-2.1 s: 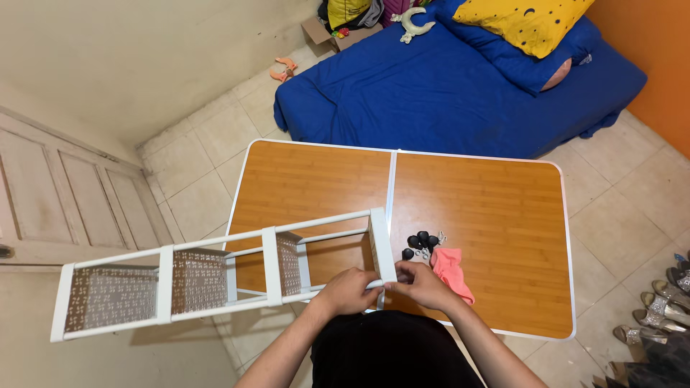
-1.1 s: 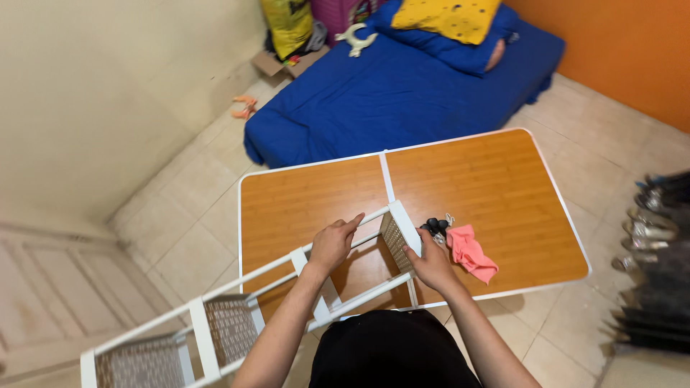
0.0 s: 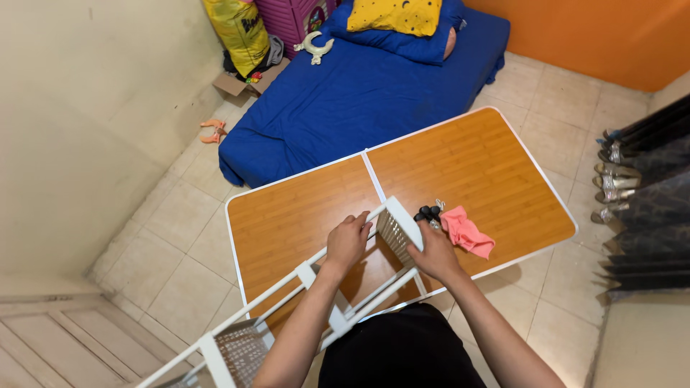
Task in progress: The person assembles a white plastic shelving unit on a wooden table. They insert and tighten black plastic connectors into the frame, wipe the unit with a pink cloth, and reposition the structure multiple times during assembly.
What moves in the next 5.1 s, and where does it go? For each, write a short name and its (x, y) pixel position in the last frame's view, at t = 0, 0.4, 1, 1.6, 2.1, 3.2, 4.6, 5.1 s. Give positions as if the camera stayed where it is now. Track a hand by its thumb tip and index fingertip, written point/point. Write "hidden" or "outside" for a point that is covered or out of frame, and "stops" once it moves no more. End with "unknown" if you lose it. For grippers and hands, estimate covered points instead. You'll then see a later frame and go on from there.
white plastic shelving unit: (280, 310) (269, 326) (269, 328) (269, 326) (271, 328) (264, 321) (270, 320) (300, 283)
left hand: (369, 224)/(369, 214) (376, 223)/(374, 221) (379, 219)/(375, 218) (382, 223)/(378, 222) (384, 227)/(382, 230) (406, 214)/(377, 213) (314, 259)/(306, 256) (310, 223)/(305, 228)
right hand: (410, 245)/(416, 230) (399, 218)/(401, 208) (387, 207)/(379, 216) (379, 241)/(382, 215) (386, 239)/(386, 218) (394, 249)/(401, 231) (387, 224)/(399, 208) (440, 231)/(451, 220)

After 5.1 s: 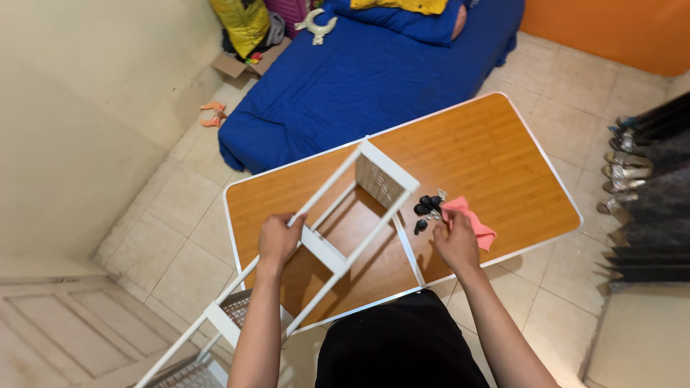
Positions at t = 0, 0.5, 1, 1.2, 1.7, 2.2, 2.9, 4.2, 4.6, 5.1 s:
white plastic shelving unit: (291, 275) (300, 254) (308, 240) (312, 235) (324, 244) (303, 252) (257, 237) (264, 233) (263, 232) (255, 241)
small white plastic plug: hidden hidden hidden hidden hidden (446, 167) (423, 207) (421, 220) (423, 220) (435, 208)
left hand: (303, 214)/(298, 218) (307, 184)/(298, 191) (369, 186)/(358, 172) (387, 192)/(380, 167) (397, 208)/(400, 188) (385, 227)/(395, 207) (350, 241)/(358, 233) (433, 225)/(403, 193) (430, 222)/(405, 190) (439, 212)/(433, 203)
right hand: (437, 224)/(449, 213) (428, 249)/(434, 238) (428, 227)/(428, 222) (432, 223)/(432, 219) (435, 219)/(432, 211) (449, 169)/(443, 162) (425, 211)/(422, 205) (429, 222)/(421, 216) (429, 222)/(422, 216) (449, 213)/(450, 209)

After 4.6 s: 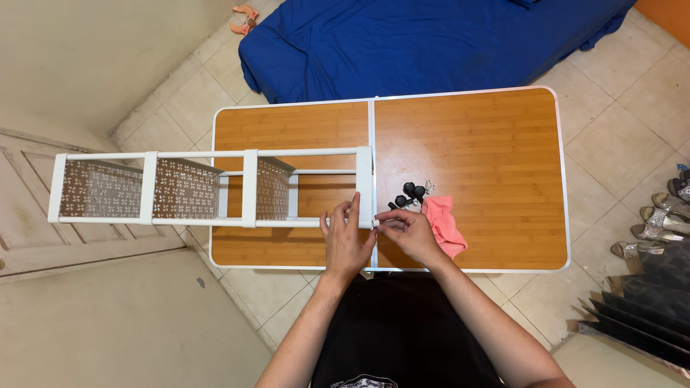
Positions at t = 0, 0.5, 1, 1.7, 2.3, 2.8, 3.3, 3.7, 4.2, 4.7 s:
pink cloth: (444, 224) (444, 224) (426, 230) (412, 235) outside outside outside outside outside outside
small white plastic plug: (376, 223) (374, 226) (367, 234) (310, 263) hidden hidden hidden hidden hidden hidden
left hand: (376, 232)/(356, 193) (377, 231)/(373, 220) (369, 241)/(369, 230) (311, 270)/(311, 259) (257, 312)/(262, 302) (212, 335)/(236, 314) (247, 352)/(254, 332) (246, 364)/(254, 355) (257, 349)/(264, 348) (283, 317)/(291, 305)
right hand: (381, 228)/(378, 219) (417, 220)/(422, 214) (438, 231)/(442, 224) (448, 230)/(460, 215) (297, 301)/(293, 285) (302, 323)/(302, 297) (274, 352)/(274, 337) (274, 362)/(275, 347) (272, 371)/(269, 363) (285, 349)/(283, 341)

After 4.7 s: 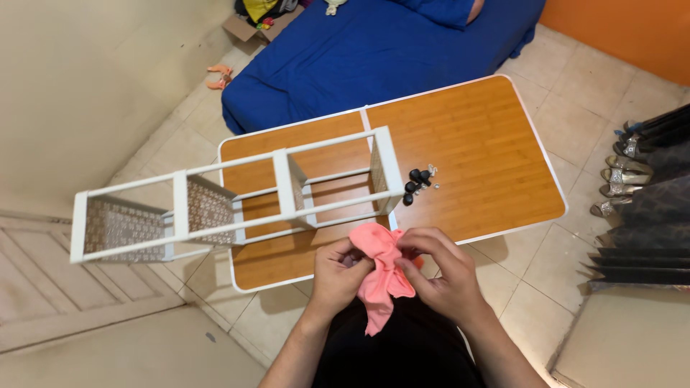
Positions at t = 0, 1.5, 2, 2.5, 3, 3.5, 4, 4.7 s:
pink cloth: (379, 273) (365, 230) (364, 226) (372, 226) (374, 226) (408, 187) (444, 170) (411, 210)
left hand: (375, 256)/(380, 242) (399, 202)/(395, 162) (404, 200)/(395, 160) (411, 195)/(394, 159) (413, 195)/(394, 161) (413, 173)/(408, 162) (448, 178)/(449, 175) (413, 168)/(416, 159)
right hand: (401, 258)/(402, 244) (411, 197)/(407, 192) (410, 198)/(405, 195) (407, 202)/(398, 204) (407, 199)/(400, 199) (432, 197)/(425, 196) (418, 223)/(418, 208) (429, 204)/(423, 199)

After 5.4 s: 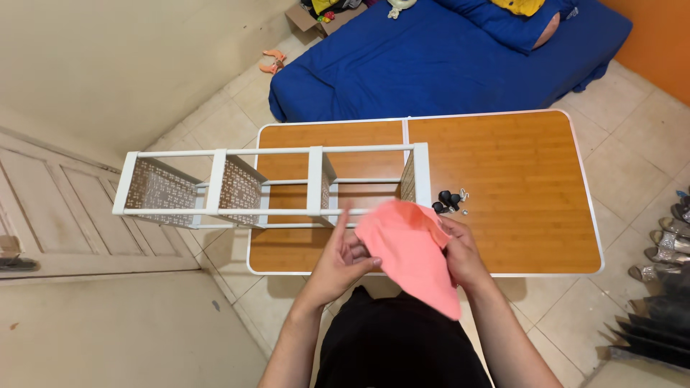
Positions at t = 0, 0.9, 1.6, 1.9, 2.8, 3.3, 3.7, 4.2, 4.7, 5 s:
pink cloth: (410, 251) (369, 286) (345, 310) (355, 299) (367, 286) (373, 308) (365, 310) (395, 309) (427, 261) (435, 203)
small white plastic plug: hidden (464, 265) hidden hidden (403, 285) (375, 309) (398, 287) (426, 262) (452, 238) (482, 181)
left hand: (378, 258)/(353, 202) (325, 270)/(323, 267) (334, 261)/(347, 266) (333, 264)/(347, 262) (360, 267)/(368, 256) (346, 283)/(382, 269) (375, 291)/(376, 282) (400, 294)/(409, 275) (429, 240)/(431, 243) (426, 198)/(435, 171)
right hand: (438, 227)/(421, 225) (437, 252)/(462, 233) (379, 285)/(374, 281) (388, 295)/(380, 275) (411, 277)/(406, 259) (376, 300)/(383, 286) (375, 310)/(381, 291) (401, 304)/(405, 289) (436, 253)/(443, 234) (461, 199)/(467, 189)

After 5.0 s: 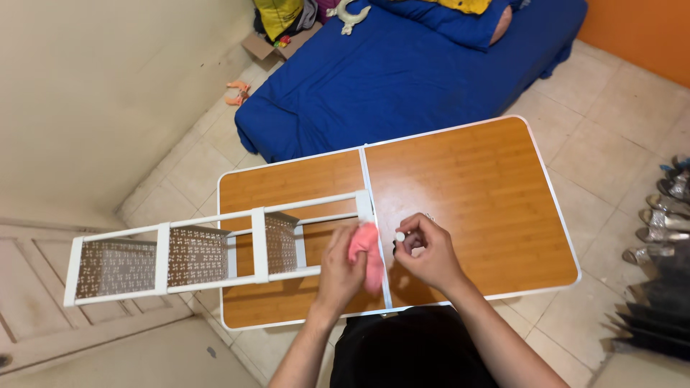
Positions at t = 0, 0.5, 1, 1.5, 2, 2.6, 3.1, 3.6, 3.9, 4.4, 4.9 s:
pink cloth: (367, 253) (372, 258) (354, 253) (341, 248) (339, 248) (351, 243) (347, 273) (316, 318) (339, 321) (381, 317) (406, 299)
small white plastic plug: (399, 236) (385, 190) (381, 186) (380, 193) (379, 195) (365, 193) stops
left hand: (358, 249)/(362, 220) (382, 222)/(359, 186) (383, 206)/(366, 195) (383, 201)/(368, 200) (380, 202)/(367, 198) (358, 211)/(344, 202) (347, 255)/(344, 238) (312, 297)/(315, 278) (340, 300)/(347, 287) (386, 294)/(391, 285) (406, 286)/(411, 271)
right hand: (396, 243)/(400, 232) (381, 205)/(379, 197) (381, 200)/(374, 197) (379, 202)/(370, 199) (377, 203)/(373, 202) (417, 234)/(415, 232) (416, 244)/(415, 238) (415, 266)/(418, 260) (413, 283)/(416, 280) (416, 280)/(415, 267) (414, 274)/(413, 271)

